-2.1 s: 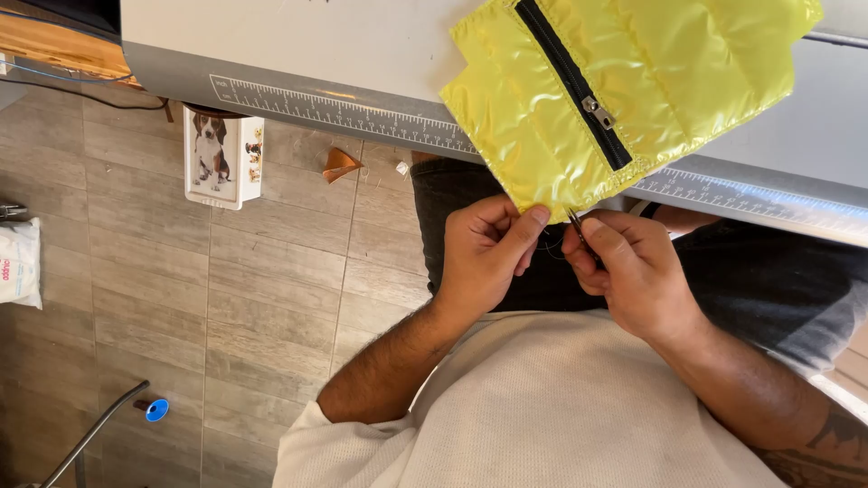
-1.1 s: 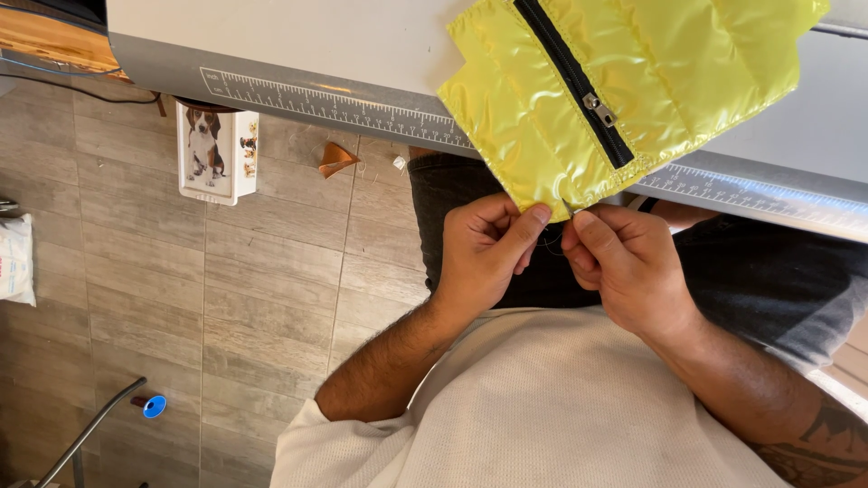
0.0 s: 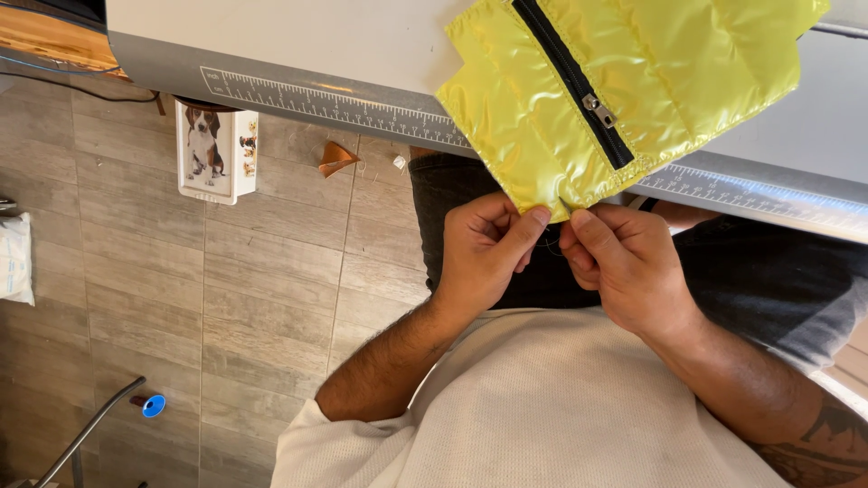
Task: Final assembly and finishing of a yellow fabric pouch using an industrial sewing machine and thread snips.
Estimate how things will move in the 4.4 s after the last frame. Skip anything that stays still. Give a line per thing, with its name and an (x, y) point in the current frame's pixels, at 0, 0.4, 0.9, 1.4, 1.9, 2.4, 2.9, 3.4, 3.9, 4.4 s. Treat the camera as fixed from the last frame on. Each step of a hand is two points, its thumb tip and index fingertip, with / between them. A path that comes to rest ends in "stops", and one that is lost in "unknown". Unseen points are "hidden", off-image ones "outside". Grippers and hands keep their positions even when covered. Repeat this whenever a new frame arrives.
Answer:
yellow quilted pouch panel with black zipper: (627, 75) (626, 73) (624, 75) (624, 76) (622, 77) (624, 72) (578, 44) (599, 45) (627, 60) (638, 86)
silver metal thread snips: (571, 216) (571, 213) (567, 211) (567, 211) (564, 211) (569, 217) (635, 264) (668, 282) (672, 262) (681, 259)
left hand: (544, 209)/(539, 232) (543, 200)/(536, 230) (542, 201)/(533, 232) (544, 200)/(534, 231) (541, 201)/(532, 232) (516, 184)/(513, 221) (549, 191)/(557, 241) (640, 215)/(656, 220) (674, 199)/(658, 253) (707, 215)/(679, 228)
right hand: (578, 211)/(561, 246) (579, 213)/(560, 245) (576, 211)/(558, 243) (575, 210)/(558, 242) (573, 209)/(559, 242) (574, 216)/(561, 249) (642, 262)/(621, 289) (674, 272)/(648, 299) (682, 254)/(645, 264) (692, 233)/(650, 248)

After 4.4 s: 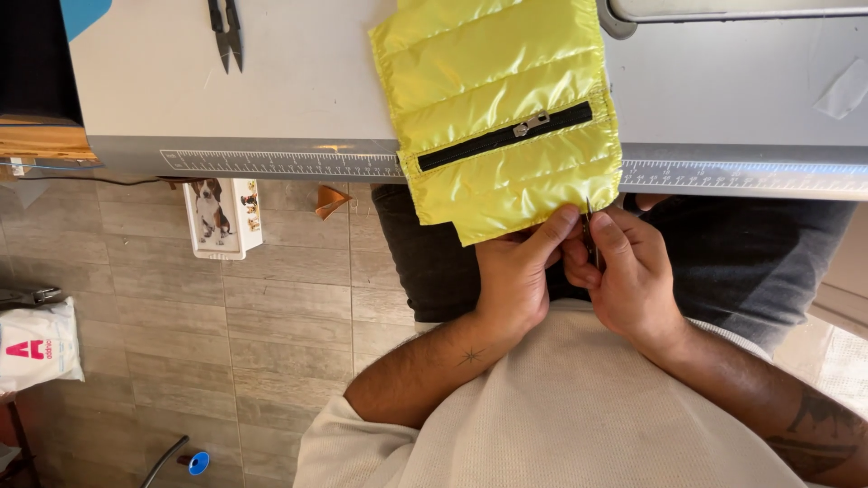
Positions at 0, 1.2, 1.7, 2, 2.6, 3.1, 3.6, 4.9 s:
yellow quilted pouch panel with black zipper: (499, 100) (505, 105) (507, 107) (508, 107) (506, 108) (511, 113) (514, 115) (447, 90)
silver metal thread snips: (594, 241) (594, 235) (595, 235) (596, 235) (592, 232) (594, 229) (596, 228) (544, 209)
left hand: (585, 198)/(570, 214) (585, 220)/(567, 208) (584, 219)/(563, 200) (585, 225)/(565, 204) (584, 221)/(557, 192) (584, 228)/(565, 209) (585, 229)/(564, 211) (487, 213)/(492, 213)
right hand: (597, 216)/(567, 236) (602, 210)/(577, 236) (601, 212)/(577, 239) (601, 212)/(575, 238) (599, 214)/(572, 240) (601, 210)/(579, 242) (603, 207)/(585, 240) (561, 213)/(549, 241)

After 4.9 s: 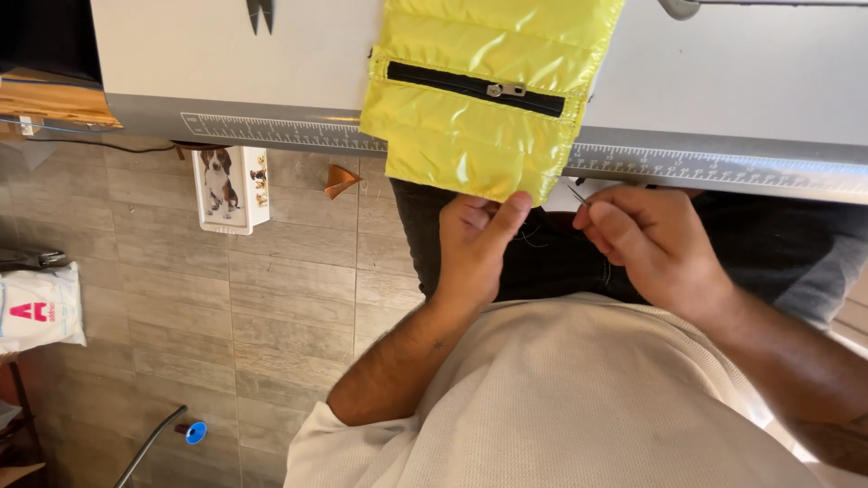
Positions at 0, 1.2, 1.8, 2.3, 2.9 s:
yellow quilted pouch panel with black zipper: (488, 65) (506, 93) (507, 96) (507, 98) (513, 92)
silver metal thread snips: (580, 198) (531, 214) (532, 216) (528, 215) (551, 222)
left hand: (525, 197)/(528, 198) (508, 220)/(510, 206) (508, 220)/(509, 210) (509, 222)/(510, 213) (497, 248)/(459, 262)
right hand: (599, 202)/(582, 231) (536, 207)/(538, 247) (539, 212)/(540, 250) (536, 212)/(545, 253) (557, 221)/(553, 257)

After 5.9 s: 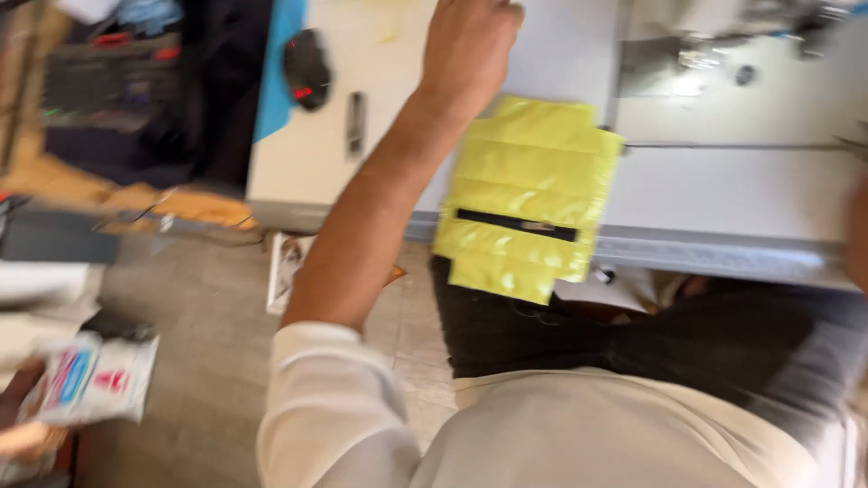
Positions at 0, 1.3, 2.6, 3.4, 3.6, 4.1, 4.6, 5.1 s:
yellow quilted pouch panel with black zipper: (523, 197) (523, 197) (523, 197) (542, 200) (543, 222) (605, 248) (609, 280) (615, 325)
silver metal thread snips: (854, 142) (830, 88) hidden hidden hidden hidden outside outside
left hand: (498, 44)/(492, 55) (639, 76)/(630, 69) (459, 172)/(456, 152) (526, 171)/(531, 137) (557, 151)/(576, 106) (592, 243)/(578, 215) (599, 242)/(576, 264) (611, 262)/(609, 269)
right hand: (850, 212)/(862, 203) (827, 107)/(851, 83) (827, 331)/(827, 307) (581, 175)/(607, 115) (590, 188)/(608, 128) (631, 226)/(642, 220) (614, 270)/(626, 269) (623, 274)/(639, 274)

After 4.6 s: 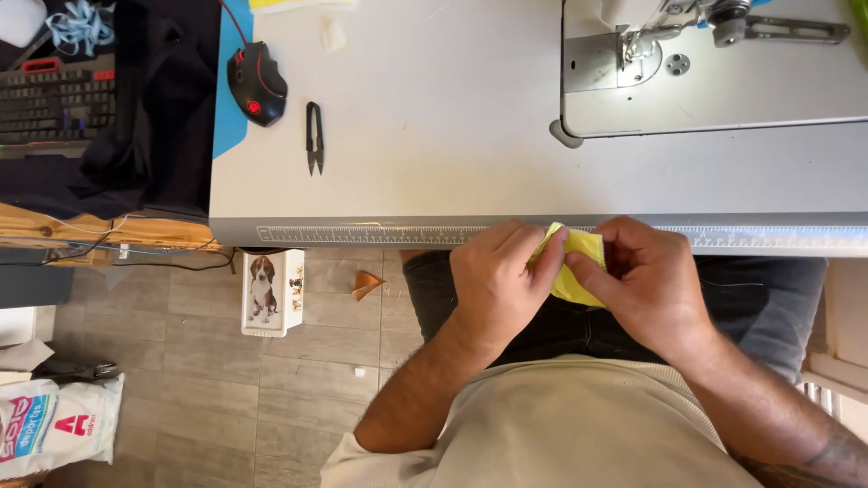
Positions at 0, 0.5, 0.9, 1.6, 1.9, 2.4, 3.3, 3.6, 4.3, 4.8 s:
yellow quilted pouch panel with black zipper: (575, 266) (589, 306) (585, 296) (580, 309) (562, 307) (575, 271) (562, 146) (556, 140) (535, 99) (545, 97)
left hand: (559, 229)/(540, 252) (571, 246)/(571, 253) (573, 253)/(575, 248) (573, 255)/(577, 247) (569, 263)/(568, 248) (537, 268)/(562, 251) (597, 94)/(579, 103) (602, 116)/(578, 115) (586, 95)/(573, 86) (591, 98)/(594, 91)
right hand: (577, 255)/(589, 252) (586, 258)/(601, 257) (574, 260)/(587, 260) (585, 258)/(590, 235) (587, 256)/(586, 247) (590, 253)/(592, 248) (613, 104)/(615, 102) (618, 124)/(623, 113) (623, 146)/(596, 120) (655, 121)/(649, 98)

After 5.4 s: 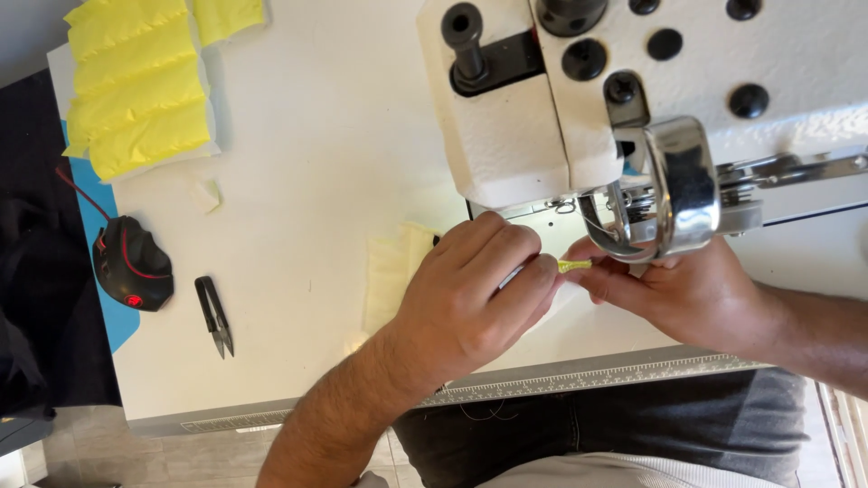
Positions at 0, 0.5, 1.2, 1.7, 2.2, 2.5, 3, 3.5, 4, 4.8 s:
yellow quilted pouch panel with black zipper: (423, 278) (502, 349) (374, 355) (387, 333) (389, 357) (392, 382) (414, 387) (415, 383) (425, 368) (388, 346)
left hand: (553, 249)/(530, 273) (549, 277)/(527, 278) (503, 435)/(498, 417) (485, 398)/(483, 389) (497, 421)/(492, 419) (515, 415)/(511, 417) (520, 429)/(517, 414) (526, 401)/(523, 403) (510, 404)/(501, 407) (529, 385)/(520, 329)
right hand: (578, 279)/(568, 260) (569, 290)/(569, 265) (551, 322)/(551, 345) (526, 354)/(536, 376) (543, 345)/(547, 363) (540, 386)/(555, 381) (556, 384)/(567, 377) (540, 370)/(547, 361) (544, 350)/(559, 350) (519, 314)/(524, 307)

